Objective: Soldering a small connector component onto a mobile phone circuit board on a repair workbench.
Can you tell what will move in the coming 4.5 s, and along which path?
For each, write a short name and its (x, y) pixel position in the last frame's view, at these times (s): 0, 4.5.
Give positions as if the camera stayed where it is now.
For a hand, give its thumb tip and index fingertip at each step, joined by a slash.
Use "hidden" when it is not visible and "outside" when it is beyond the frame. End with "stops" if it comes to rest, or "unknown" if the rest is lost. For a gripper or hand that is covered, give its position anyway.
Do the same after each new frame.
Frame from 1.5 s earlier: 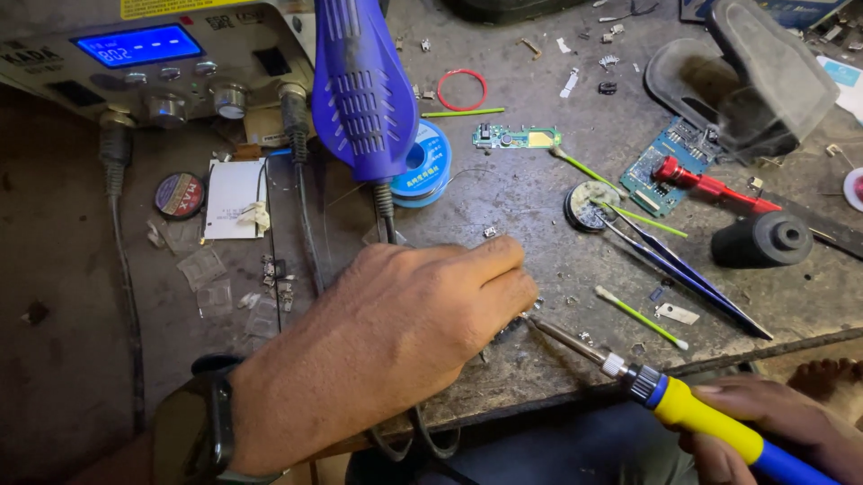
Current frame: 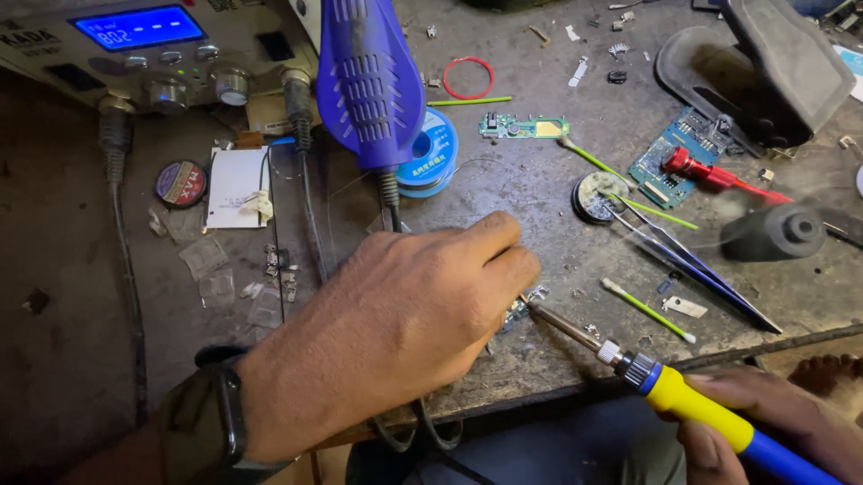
small dark circuit board: (518, 307) (569, 340)
left hand: (492, 305)/(494, 290) (501, 239)/(551, 188)

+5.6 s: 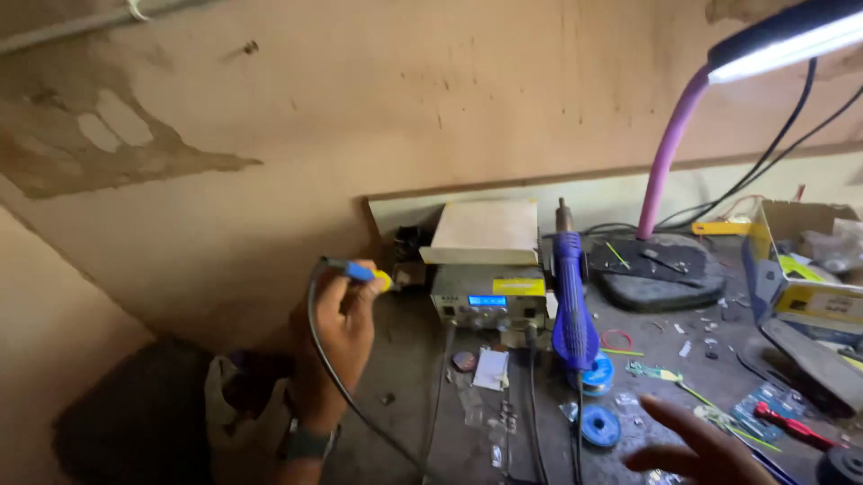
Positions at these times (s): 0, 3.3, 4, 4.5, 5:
green cotton swab: (736, 432) (736, 432) (736, 432) (712, 453) (695, 468)
small round flux tin: (698, 417) (698, 417) (698, 417) (685, 416) (675, 406)
left hand: (376, 282)/(370, 272) outside/(635, 477) (670, 444)/(683, 357) (676, 438)/(674, 355) (662, 433)/(666, 359)
right hand: (686, 455)/(689, 402) outside outside/(750, 430) (760, 460)/(747, 432) outside

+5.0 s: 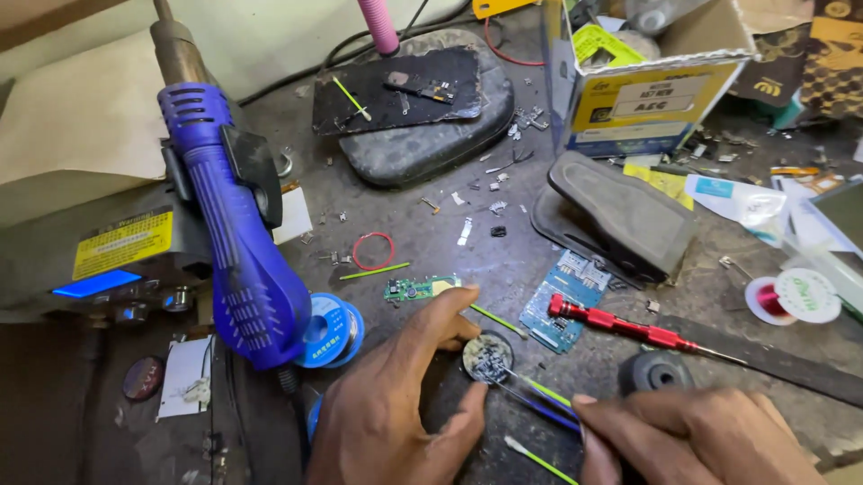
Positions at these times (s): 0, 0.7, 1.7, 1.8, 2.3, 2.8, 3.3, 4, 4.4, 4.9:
green cotton swab: (546, 391) (542, 416) (529, 399) (527, 402) (528, 397) (533, 400) (539, 402) (547, 399) (550, 402) (550, 409)
small round flux tin: (487, 358) (508, 368) (514, 367) (513, 369) (515, 373) (518, 373) (521, 375) stops
left hand: (480, 396)/(464, 285) (509, 399)/(448, 355) (518, 393)/(434, 353) (517, 394)/(435, 354) (525, 402)/(441, 356) (523, 405)/(448, 361) (527, 408)/(451, 359) (523, 416)/(451, 361) stops
right hand: (597, 442)/(588, 411) (614, 458)/(590, 430) (562, 432)/(564, 398) (568, 424)/(568, 390) (565, 427)/(567, 396) (576, 424)/(571, 390) (584, 421)/(578, 395) (590, 411)/(589, 388) (594, 413)/(591, 390) (594, 426)/(589, 398)

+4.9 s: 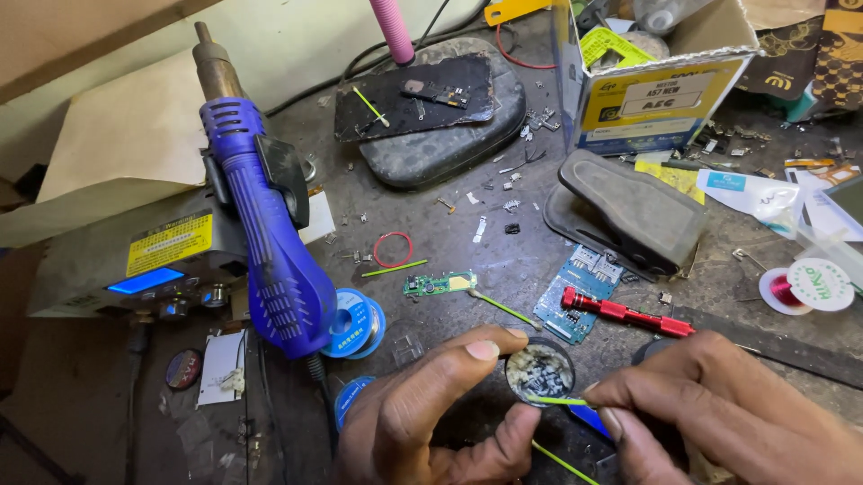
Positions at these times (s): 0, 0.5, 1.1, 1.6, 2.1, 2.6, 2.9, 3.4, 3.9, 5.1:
green cotton swab: (565, 401) (584, 405) outside (507, 474) (515, 464) (537, 465) (617, 479) outside outside outside
small round flux tin: (539, 372) (540, 373) (514, 352) stops
small dark circuit board: hidden hidden (439, 477) (443, 471) (456, 463) (467, 458) (471, 442) stops
left hand: (538, 404)/(471, 351) (536, 414)/(479, 340) (434, 460)/(393, 368) outside/(401, 414) outside/(395, 413) outside/(395, 413) outside/(414, 427) outside outside outside
right hand: (612, 421)/(606, 394) (647, 436)/(633, 399) outside outside outside/(545, 476) outside/(571, 480) outside outside outside outside

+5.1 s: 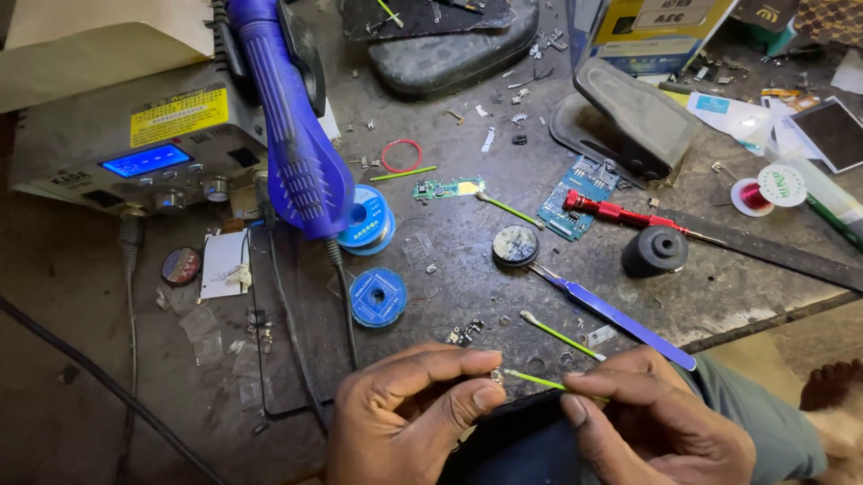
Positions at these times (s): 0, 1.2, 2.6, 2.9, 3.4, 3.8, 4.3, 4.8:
green cotton swab: (546, 383) (545, 386) (581, 378) (574, 280) (524, 256) hidden hidden hidden
tiny metal connector: (496, 375) (498, 375) (496, 378) (471, 406) (285, 416) hidden hidden hidden
left hand: (494, 394)/(491, 365) (497, 393)/(495, 367) (496, 397)/(492, 369) (465, 425)/(461, 392) (283, 436)/(274, 403) (94, 404)/(93, 382) outside outside
right hand: (574, 402)/(581, 376) (572, 407)/(578, 381) (610, 404)/(616, 381) (611, 301)/(607, 272) (509, 281)/(518, 236) (40, 310)/outside outside outside

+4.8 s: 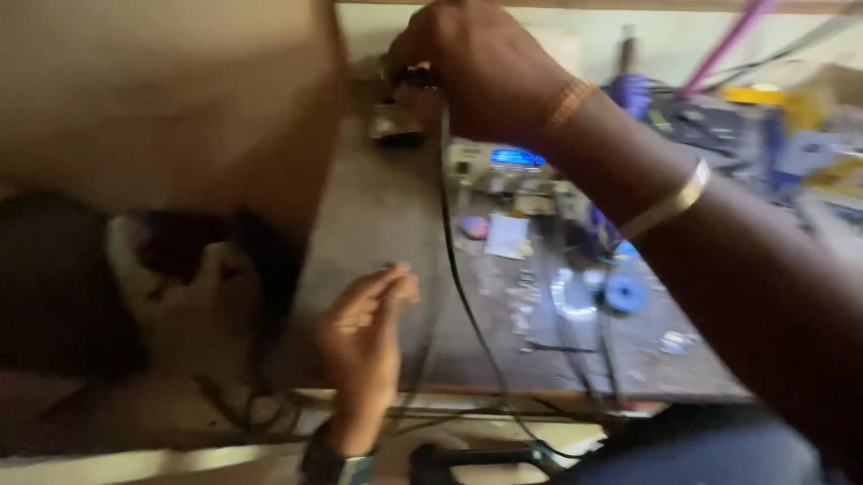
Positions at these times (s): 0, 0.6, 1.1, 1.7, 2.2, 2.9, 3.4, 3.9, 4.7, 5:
yellow and blue soldering iron: (415, 75) outside (813, 434) (808, 433) (802, 433) (797, 433) (801, 434) stops
tiny metal connector: hidden (712, 362) (688, 356) stops
left hand: (401, 289)/(401, 270) (708, 364)/(708, 350) (683, 359)/(684, 347) (682, 359)/(686, 345) (679, 360)/(687, 347) (684, 361)/(692, 348) stops
right hand: (427, 108)/(421, 89) outside (799, 446)/(804, 418) (790, 432)/(801, 415) (780, 437)/(795, 413) stops

